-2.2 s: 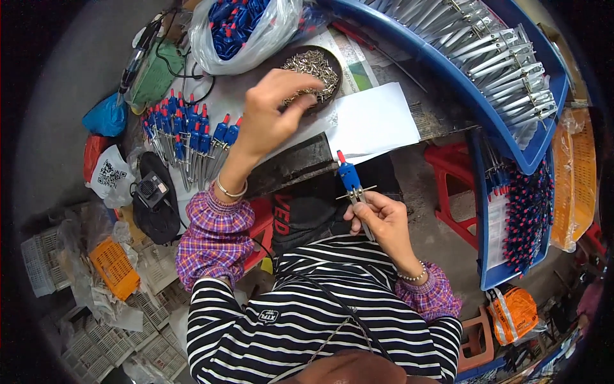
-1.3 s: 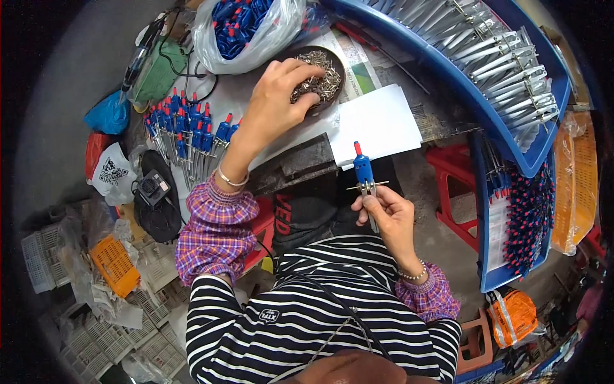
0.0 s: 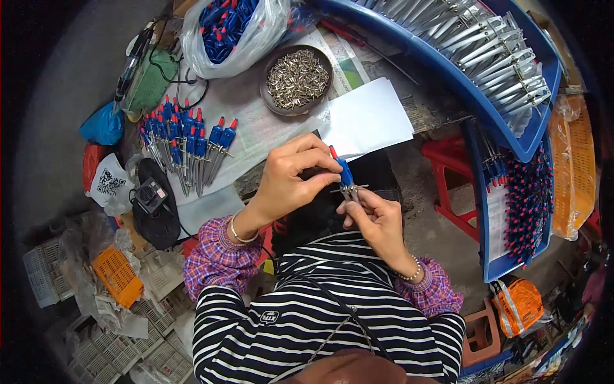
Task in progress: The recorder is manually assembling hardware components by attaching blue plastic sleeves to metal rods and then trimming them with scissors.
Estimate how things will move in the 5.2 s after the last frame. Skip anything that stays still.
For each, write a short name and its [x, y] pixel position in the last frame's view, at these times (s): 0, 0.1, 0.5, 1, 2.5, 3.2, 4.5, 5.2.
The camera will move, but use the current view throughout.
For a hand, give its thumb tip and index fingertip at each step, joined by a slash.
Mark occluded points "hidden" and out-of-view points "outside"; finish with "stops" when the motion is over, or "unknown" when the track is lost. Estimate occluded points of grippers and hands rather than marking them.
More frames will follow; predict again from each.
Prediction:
metal compass with blue head and red tip: [347, 185] [348, 186] [344, 188] [339, 191] [343, 192] [222, 150] stops
blue plastic compass head with red tip: hidden hidden hidden hidden hidden hidden [188, 144] [173, 142]
left hand: [334, 178]/[337, 167] [334, 178]/[336, 168] [332, 179]/[335, 153] [328, 182]/[334, 161] [330, 181]/[339, 162] [220, 142]/[226, 117] [187, 157]/[180, 149] [181, 148]/[168, 140]
right hand: [349, 203]/[342, 200] [348, 205]/[342, 201] [348, 207]/[344, 197] [346, 209]/[340, 205] [349, 210]/[341, 213] [327, 219]/[318, 205] [332, 218]/[326, 210] [329, 220]/[322, 209]

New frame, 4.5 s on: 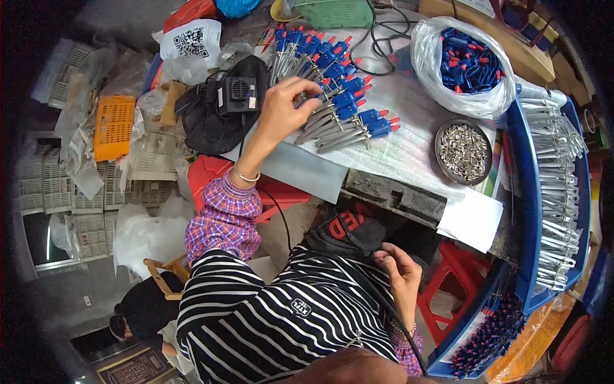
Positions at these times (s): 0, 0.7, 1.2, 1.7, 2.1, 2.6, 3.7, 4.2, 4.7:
metal compass legs with adjusting screw: [312, 100] [316, 92] [364, 178] [399, 260] [394, 267] [406, 262] [499, 132] [476, 280] [443, 287]
blue plastic compass head with red tip: [331, 93] [334, 81] [424, 234] [417, 233] [410, 237] [417, 234] [490, 113] [491, 257] [464, 271]
red-handled screwdriver: [505, 168] [505, 168] [505, 168] [505, 168] [505, 168] [505, 168] hidden [499, 170] [498, 192]
left hand: [318, 101]/[320, 89] [335, 93]/[332, 74] [418, 242]/[431, 224] [410, 229]/[415, 222] [404, 232]/[412, 229] [409, 224]/[417, 221] [434, 84]/[451, 82] [494, 150]/[502, 154] [480, 181]/[501, 184]
right hand: [387, 257]/[384, 246] [386, 258]/[385, 244] [395, 247]/[400, 236] [402, 245]/[397, 232] [398, 249]/[393, 234] [417, 246]/[402, 233] [489, 123]/[485, 132] [500, 262]/[486, 241] [470, 278]/[463, 257]

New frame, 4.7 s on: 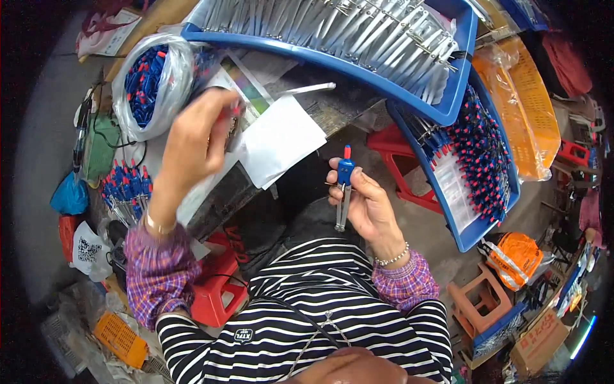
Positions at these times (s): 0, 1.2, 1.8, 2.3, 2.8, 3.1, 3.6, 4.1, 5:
metal compass legs with adjusting screw: [342, 206] [335, 210] [335, 212] [334, 213] [334, 212] [334, 212] [335, 214] [319, 231] [316, 231]
blue plastic compass head with red tip: [345, 171] [335, 178] [335, 178] [332, 179] [332, 178] [331, 178] [332, 180] [314, 197] [310, 196]
red-handled screwdriver: [264, 97] [263, 207] [263, 206] [264, 203] [264, 202] [263, 200] [263, 207] [300, 192] [294, 194]
left hand: [226, 125]/[240, 99] [251, 220]/[257, 201] [252, 222]/[258, 199] [252, 222]/[257, 198] [251, 222]/[256, 198] [250, 214]/[256, 197] [255, 222]/[257, 206] [300, 202]/[299, 192] [295, 200]/[293, 191]
right hand: [356, 169]/[331, 163] [338, 184]/[326, 168] stops

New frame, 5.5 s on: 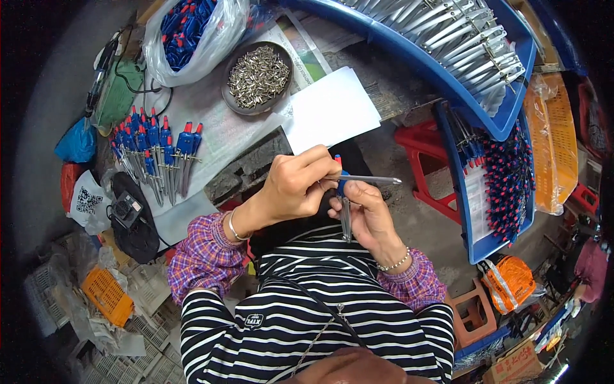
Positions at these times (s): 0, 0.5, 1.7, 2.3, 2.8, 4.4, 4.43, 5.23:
metal compass legs with adjusting screw: [345, 217] [349, 209] [347, 211] [342, 217] [342, 215] [363, 185] [364, 185] hidden
blue plastic compass head with red tip: [342, 180] [347, 174] [343, 174] [339, 173] [341, 172] [343, 198] [342, 198] [349, 193]
red-handled screwdriver: [336, 178] [330, 161] [231, 95] [336, 179] [336, 182] [326, 172] [326, 172] [317, 172]
left hand: [328, 180]/[332, 174] [336, 175]/[335, 168] [255, 124]/[252, 118] [328, 180]/[332, 173] [330, 175]/[331, 171] [339, 184]/[342, 192] [338, 184]/[342, 193] [337, 194]/[341, 191]
right hand: [347, 183]/[333, 185] [353, 178]/[335, 171] [353, 174]/[328, 168] [346, 183]/[332, 185] [343, 180]/[332, 176] [340, 205]/[345, 183] [340, 207]/[343, 186] [343, 208]/[349, 179]

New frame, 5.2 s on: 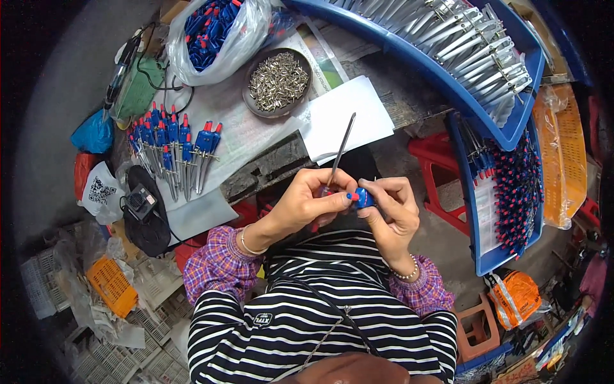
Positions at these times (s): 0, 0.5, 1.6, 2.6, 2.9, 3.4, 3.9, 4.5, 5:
blue plastic compass head with red tip: [362, 198] [361, 206] [354, 217] [359, 195] [351, 186] [264, 40] [279, 22] [273, 8] [335, 162]
red-handled screwdriver: [332, 176] [347, 175] [333, 180] [360, 62] [366, 64] stops
left hand: [350, 198]/[353, 195] [354, 199]/[360, 204] [341, 200]/[338, 214] [353, 72]/[366, 63] [278, 54]/[288, 39] [231, 93]/[246, 69] [197, 66]/[205, 44] [174, 62]/[178, 50] [314, 173]/[331, 149]
right hand: [355, 212]/[362, 184] [361, 212]/[364, 191] [350, 222]/[354, 205] [355, 203]/[345, 193] [352, 196]/[345, 178] [269, 46]/[268, 37] [280, 27]/[278, 18] [270, 14]/[279, 16] [343, 165]/[329, 151]

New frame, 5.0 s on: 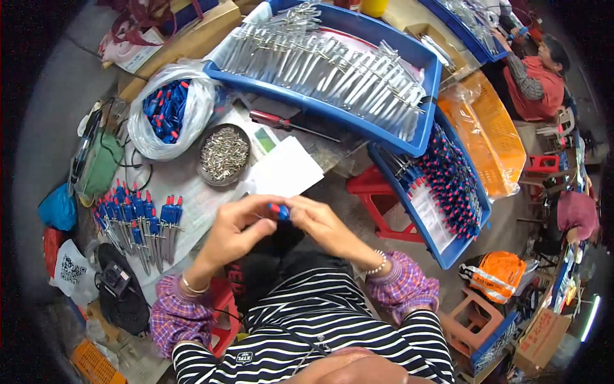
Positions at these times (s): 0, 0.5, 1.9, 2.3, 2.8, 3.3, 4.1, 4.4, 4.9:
metal compass legs with adjusting screw: hidden hidden [319, 257] [318, 262] [318, 265] [318, 264] [319, 267] [311, 271] [310, 274]
blue plastic compass head with red tip: [282, 211] [294, 240] [284, 238] [289, 236] [298, 236] [295, 235] [304, 257] [296, 262] [296, 269]
left hand: [268, 224]/[277, 201] [288, 237]/[293, 229] [271, 223]/[280, 222] [274, 222]/[285, 222] [289, 224]/[291, 223] [285, 220]/[288, 221] [299, 266]/[306, 247] [294, 271]/[298, 254] [295, 276]/[296, 261]
right hand: [289, 211]/[275, 204] [291, 249]/[292, 211] [319, 256]/[304, 258] [320, 256]/[303, 266] [321, 257]/[305, 267] [322, 260]/[307, 269] [319, 268]/[313, 277] [313, 271]/[309, 283] [309, 274]/[308, 287]

